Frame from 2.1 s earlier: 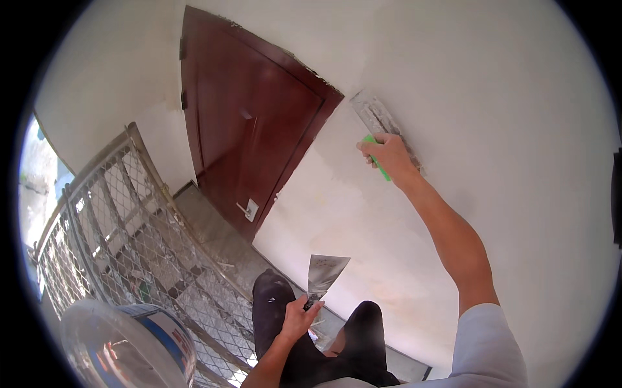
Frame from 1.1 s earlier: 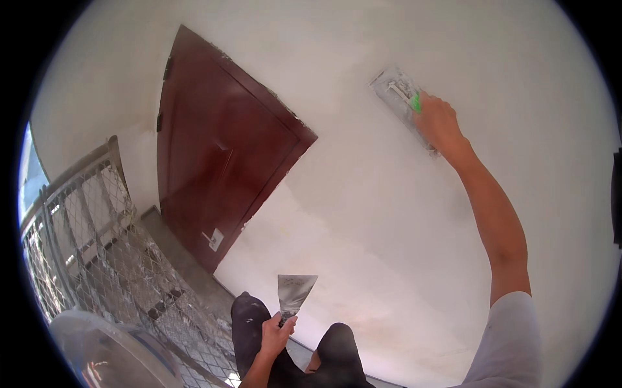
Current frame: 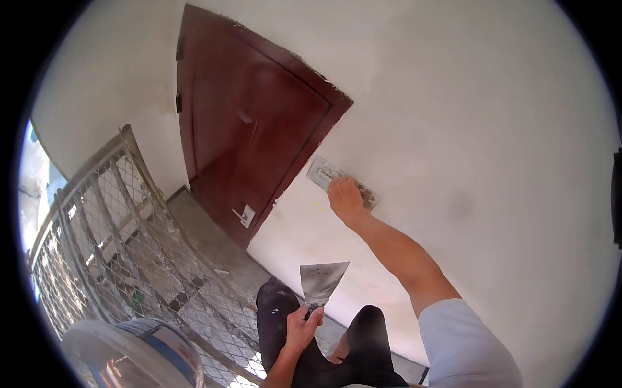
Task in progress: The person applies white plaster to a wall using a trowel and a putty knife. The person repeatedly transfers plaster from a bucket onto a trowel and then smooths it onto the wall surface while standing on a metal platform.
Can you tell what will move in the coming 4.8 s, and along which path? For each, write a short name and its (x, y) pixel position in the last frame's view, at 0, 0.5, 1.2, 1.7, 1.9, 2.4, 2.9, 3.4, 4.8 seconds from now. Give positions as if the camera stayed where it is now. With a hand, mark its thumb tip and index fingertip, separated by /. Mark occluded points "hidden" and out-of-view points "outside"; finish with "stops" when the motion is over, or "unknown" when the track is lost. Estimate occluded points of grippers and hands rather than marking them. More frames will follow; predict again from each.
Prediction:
plastering trowel with green handle: (341, 183) (372, 227) (370, 260) (358, 203) (369, 177) (517, 90) (419, 321) (520, 80) (409, 339)
metal putty knife: (320, 285) (334, 301) (302, 262) (241, 296) (230, 294) (248, 298) (385, 322) (326, 295) (421, 312)
left hand: (321, 309)/(320, 315) (322, 321)/(325, 330) (277, 287)/(278, 268) (239, 330)/(233, 336) (227, 331)/(220, 324) (242, 342)/(243, 337) (369, 351)/(370, 355) (321, 319)/(323, 328) (414, 329)/(405, 337)
right hand: (337, 192)/(339, 191) (379, 230)/(371, 223) (374, 264)/(363, 257) (349, 201)/(351, 199) (362, 175)/(363, 172) (519, 76)/(508, 77) (429, 317)/(421, 311) (533, 93)/(534, 90) (417, 342)/(414, 337)

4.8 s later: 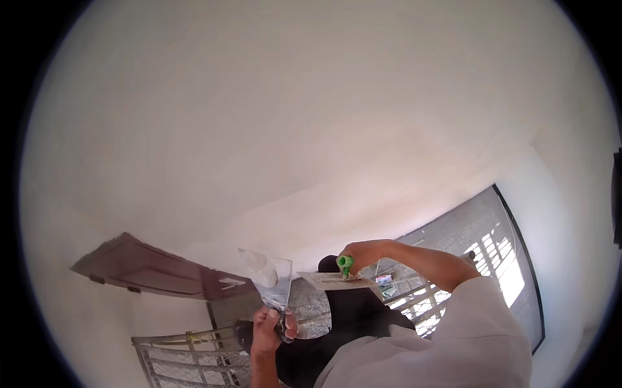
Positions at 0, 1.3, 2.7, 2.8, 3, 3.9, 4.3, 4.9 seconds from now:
plastering trowel with green handle: (340, 279) (252, 191) (435, 147) (430, 146) (444, 125) (166, 159) (144, 253) (415, 156)
metal putty knife: (273, 286) (241, 324) (229, 263) (231, 265) (241, 259) (245, 335) (228, 343) (254, 304)
left hand: (270, 312)/(286, 314) (250, 343)/(263, 350) (240, 295)/(240, 298) (241, 300)/(244, 305) (252, 305)/(256, 312) (254, 356)/(265, 364) (240, 364)/(255, 369) (262, 332)/(275, 331)
right hand: (353, 273)/(346, 271) (264, 205)/(266, 194) (436, 147)/(436, 146) (433, 146)/(432, 146) (448, 130)/(448, 127) (175, 182)/(180, 165) (153, 257)/(150, 251) (414, 162)/(418, 155)

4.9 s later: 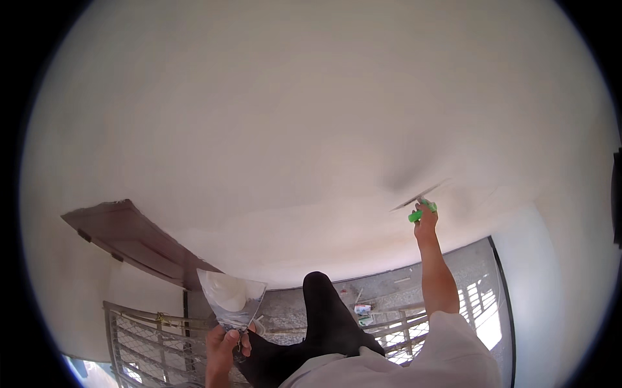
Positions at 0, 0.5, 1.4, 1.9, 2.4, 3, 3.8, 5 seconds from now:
plastering trowel with green handle: (420, 199) (360, 172) (78, 196) (363, 195) (414, 194) (441, 121) (213, 108) (328, 198)
metal putty knife: (233, 303) (227, 309) (172, 331) (190, 276) (182, 238) (224, 269) (271, 288) (285, 258)
left hand: (234, 330)/(247, 332) (229, 337)/(238, 347) (180, 351)/(193, 361) (193, 314)/(198, 321) (191, 291)/(192, 295) (231, 298)/(233, 300) (283, 315)/(291, 321) (303, 288)/(311, 298)
right hand: (417, 205)/(423, 199) (359, 187)/(359, 181) (80, 194)/(81, 191) (366, 201)/(365, 197) (418, 197)/(418, 195) (446, 129)/(445, 129) (218, 123)/(222, 114) (348, 217)/(332, 209)

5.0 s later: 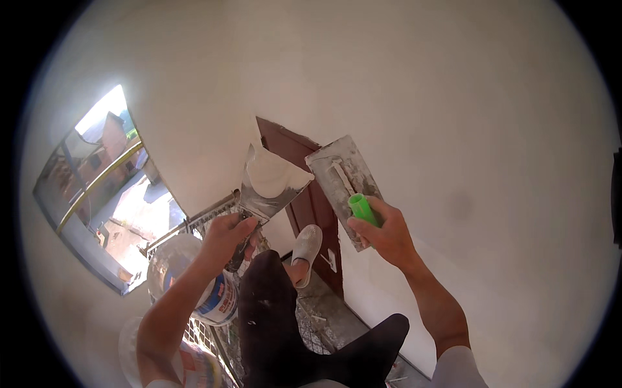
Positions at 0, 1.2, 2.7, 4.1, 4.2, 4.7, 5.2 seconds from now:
plastering trowel with green handle: (348, 192) (221, 218) (202, 252) (221, 321) (209, 321) (205, 286) (190, 289)
metal putty knife: (266, 189) (152, 280) (149, 279) (155, 287) (154, 292) (146, 294) (143, 299)
left hand: (254, 217)/(255, 236) (168, 286)/(171, 292) (159, 281)/(160, 295) (159, 286)/(159, 297) (159, 289)/(161, 300) (155, 291)/(159, 301) (142, 300)/(140, 309)
right hand: (350, 222)/(351, 210) (218, 218)/(221, 223) (203, 261)/(208, 262) (217, 313)/(216, 314) (208, 312)/(206, 313) (209, 284)/(208, 282) (191, 276)/(197, 284)

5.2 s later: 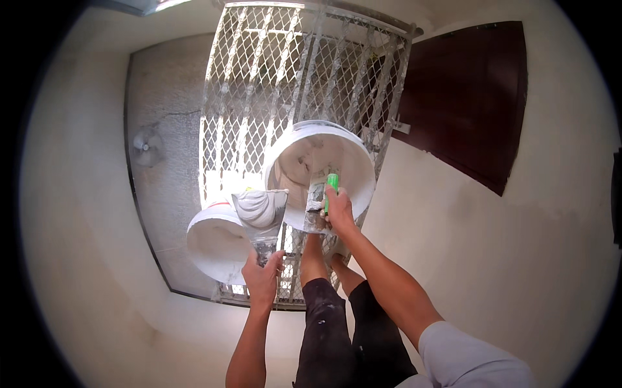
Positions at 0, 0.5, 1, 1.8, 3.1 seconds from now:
plastering trowel with green handle: (320, 201) (324, 193) (360, 231) (379, 200) (407, 227)
metal putty knife: (261, 218) (298, 232) (295, 193) hidden (327, 171)
left hand: (280, 250)/(275, 257) (311, 252)/(311, 264) (299, 205)/(297, 214) (301, 158)/(299, 150) (313, 179)/(302, 178)
right hand: (329, 184)/(329, 195) (324, 197)/(330, 203) (360, 248)/(367, 232) (374, 220)/(378, 212) (411, 231)/(411, 231)

